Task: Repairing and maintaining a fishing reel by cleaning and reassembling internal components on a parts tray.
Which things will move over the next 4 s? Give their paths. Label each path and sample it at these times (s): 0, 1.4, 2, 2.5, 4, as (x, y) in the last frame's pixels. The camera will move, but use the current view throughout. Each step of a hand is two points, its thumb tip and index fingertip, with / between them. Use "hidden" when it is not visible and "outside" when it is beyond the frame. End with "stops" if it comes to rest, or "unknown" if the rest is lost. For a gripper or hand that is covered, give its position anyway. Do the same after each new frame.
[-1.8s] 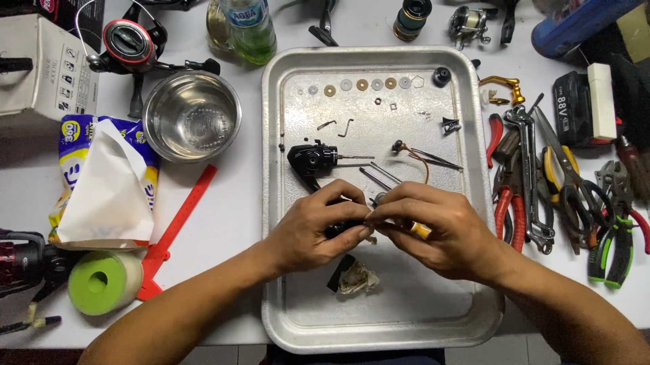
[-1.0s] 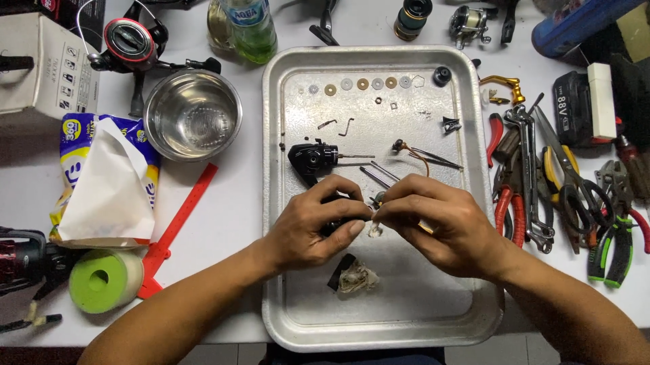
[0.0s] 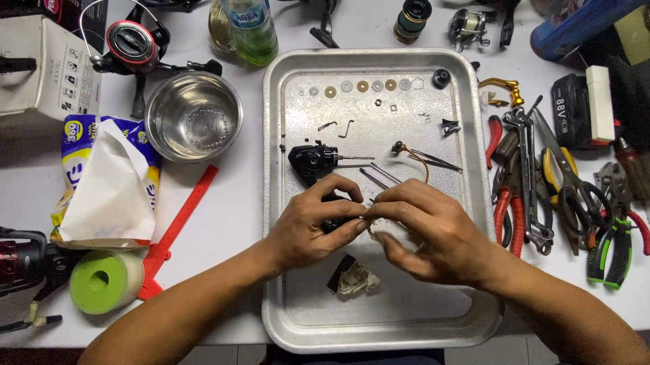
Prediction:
black fishing reel rotor: (336, 216) (350, 227) (349, 235) (346, 233) hidden
small twisted tissue scrap: (372, 225) (394, 234) (380, 246) (396, 239) (384, 224)
left hand: (366, 223)/(373, 217) (369, 253)/(375, 195) (373, 260)/(378, 195) (366, 252)/(371, 179) (375, 242)/(383, 208)
right hand: (370, 230)/(366, 215) (395, 231)/(386, 229) (381, 240)/(373, 238) (376, 244)/(366, 248) (370, 227)/(376, 227)

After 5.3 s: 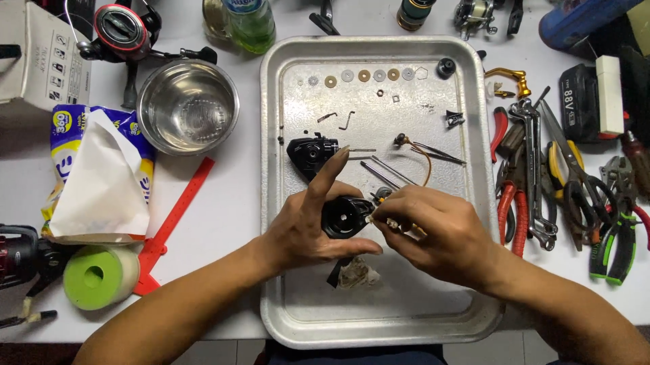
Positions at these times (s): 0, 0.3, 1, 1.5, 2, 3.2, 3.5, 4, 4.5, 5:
black fishing reel rotor: (345, 217) (346, 220) (342, 226) (342, 226) (352, 233) (349, 222) (361, 223) (356, 218) (357, 220) (356, 226)
small twisted tissue scrap: (386, 222) (383, 233) (390, 213) (391, 213) (388, 210) (393, 201) (398, 201) (385, 210) (382, 214) (380, 216)
left hand: (374, 244)/(342, 151) (375, 250)/(343, 157) (372, 248)/(335, 157) (370, 249)/(333, 159) (374, 244)/(356, 190) (370, 250)/(326, 148) (373, 248)/(342, 158) (373, 248)/(352, 171) (377, 246)/(360, 181) (378, 247)/(369, 187)
right hand: (378, 222)/(370, 214) (378, 223)/(367, 226) (368, 223)/(371, 220) (369, 223)/(373, 220) (369, 216)/(375, 214) (386, 201)/(390, 197) (395, 204)/(397, 193) (387, 221)/(385, 209) (387, 224)/(382, 212) (382, 222)/(379, 216)

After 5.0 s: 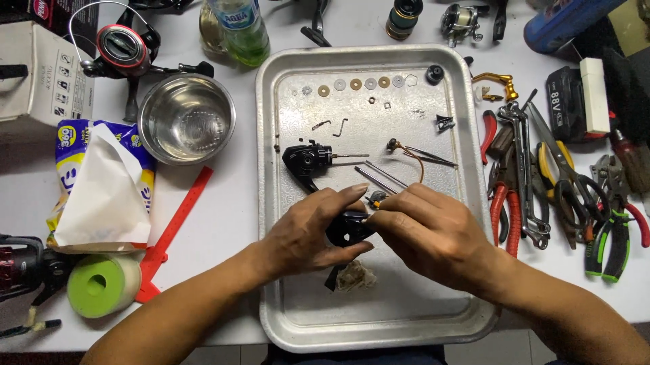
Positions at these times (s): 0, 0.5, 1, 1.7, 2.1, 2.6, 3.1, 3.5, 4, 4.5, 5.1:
black fishing reel rotor: (349, 227) (350, 230) (352, 238) (352, 242) (351, 239) (355, 226) (341, 200) (352, 209) (339, 201) (311, 198) (334, 232)
small twisted tissue scrap: (371, 217) (369, 219) hidden hidden hidden (407, 181) (372, 227) (372, 227) (372, 227) (366, 229) (373, 231)
metal tweezers: (431, 156) (431, 156) (431, 156) (431, 156) (431, 156) (431, 156) (431, 156) (431, 156) (439, 143) (419, 178) (392, 224)
left hand: (372, 247)/(359, 189) (372, 249)/(358, 191) (372, 252)/(365, 205) (369, 252)/(372, 205) (369, 248)/(370, 199) (371, 247)/(353, 174) (357, 219)/(336, 148) (364, 235)/(360, 191) (352, 213)/(349, 181) (330, 205)/(323, 183) (365, 236)/(367, 223)
right hand: (373, 223)/(369, 217) (374, 225)/(375, 216) (374, 229)/(371, 225) (372, 227)/(370, 229) (371, 225)/(365, 226) (412, 185)/(409, 176) (399, 198)/(403, 184) (467, 139)/(473, 132) (441, 151)/(450, 137) (385, 244)/(385, 224) (382, 231)/(379, 230)

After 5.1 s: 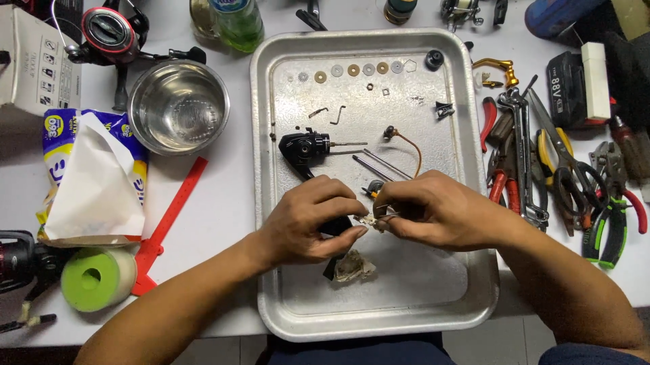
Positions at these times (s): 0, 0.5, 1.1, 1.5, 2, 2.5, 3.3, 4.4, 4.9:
black fishing reel rotor: (333, 223) (322, 207) (325, 209) (326, 216) (330, 219) (319, 212) (319, 200) (325, 209) (328, 221)
small twisted tissue scrap: (373, 221) (364, 204) (365, 209) (362, 207) (371, 214) (358, 202) (359, 193) (355, 206) (357, 214)
metal tweezers: (394, 213) (394, 210) (394, 206) (392, 207) (393, 218) (386, 207) (380, 194) (364, 234) (364, 234)
left hand: (365, 226)/(366, 213) (354, 205)/(357, 204) (360, 214)/(360, 198) (358, 209)/(360, 205) (361, 216)/(362, 210) (353, 208)/(365, 203) (344, 191)/(348, 194) (357, 209)/(359, 205) (356, 209)/(358, 218)
right hand: (382, 222)/(379, 220) (381, 208)/(376, 200) (381, 206)/(371, 198) (377, 207)/(366, 196) (373, 211)/(369, 207) (368, 211)/(356, 197) (375, 206)/(372, 188) (366, 200)/(362, 205) (365, 207)/(360, 214)

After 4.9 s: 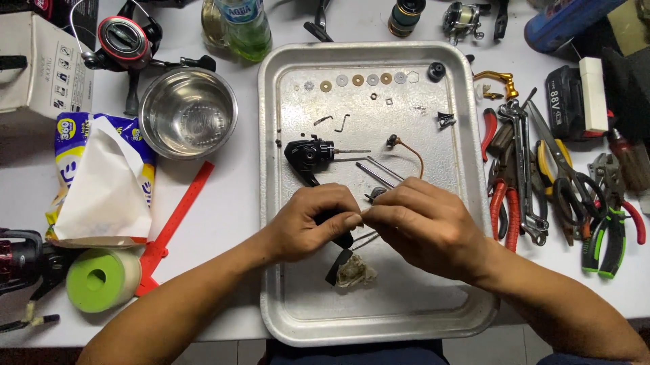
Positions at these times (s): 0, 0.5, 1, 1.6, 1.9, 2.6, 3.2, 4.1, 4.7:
black fishing reel rotor: (333, 225) (338, 225) (346, 223) (348, 225) (349, 223) (356, 237) (360, 229) (360, 219) (362, 215)
small twisted tissue scrap: (363, 218) (366, 219) (396, 234) (369, 222) (381, 218) (372, 224) (413, 237) (375, 212) (377, 211)
left hand: (360, 214)/(362, 223) (350, 244)/(365, 192) (363, 241)/(371, 194) (366, 247)/(366, 191) (366, 247)/(360, 185) (363, 254)/(384, 194) (360, 243)/(382, 218) (366, 244)/(383, 194) (375, 244)/(374, 186)
right hand: (370, 211)/(365, 218) (374, 220)/(372, 218) (370, 225)/(374, 224) (376, 217)/(373, 221) (376, 219)/(372, 211) (379, 224)/(377, 222) (388, 226)/(387, 218) (380, 221)/(377, 208) (374, 212)/(378, 209)

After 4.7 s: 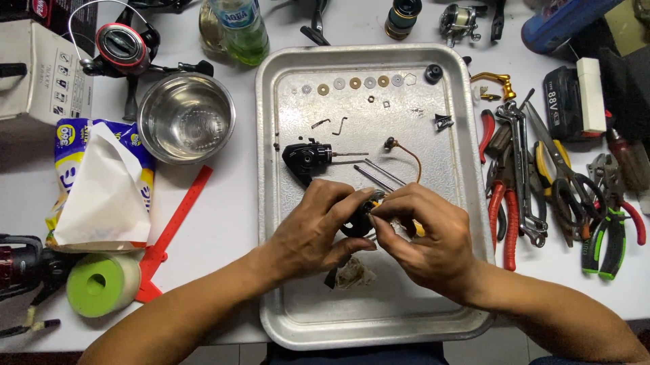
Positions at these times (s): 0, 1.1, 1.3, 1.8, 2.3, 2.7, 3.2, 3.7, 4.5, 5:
black fishing reel rotor: (359, 220) (352, 218) (354, 222) (347, 223) (342, 232) (342, 230) (342, 231) (342, 229) (345, 232) (341, 213)
small twisted tissue scrap: (373, 216) (372, 209) (375, 206) (371, 204) (365, 218) (365, 214) (364, 216) (360, 213) (363, 210) (371, 209)
left hand: (372, 249)/(370, 190) (368, 237)/(371, 194) (372, 243)/(376, 198) (362, 245)/(372, 198) (358, 248)/(371, 210) (358, 245)/(366, 219) (355, 245)/(369, 219) (354, 245)/(363, 215) (364, 237)/(356, 207) (342, 222)/(362, 200)
right hand: (370, 217)/(374, 213) (377, 205)/(375, 205) (378, 211)/(377, 209) (378, 205)/(374, 204) (373, 219)/(368, 217) (373, 214)/(367, 216) (370, 216)/(365, 213) (368, 217)/(361, 222) (373, 220)/(365, 213) (382, 211)/(378, 209)

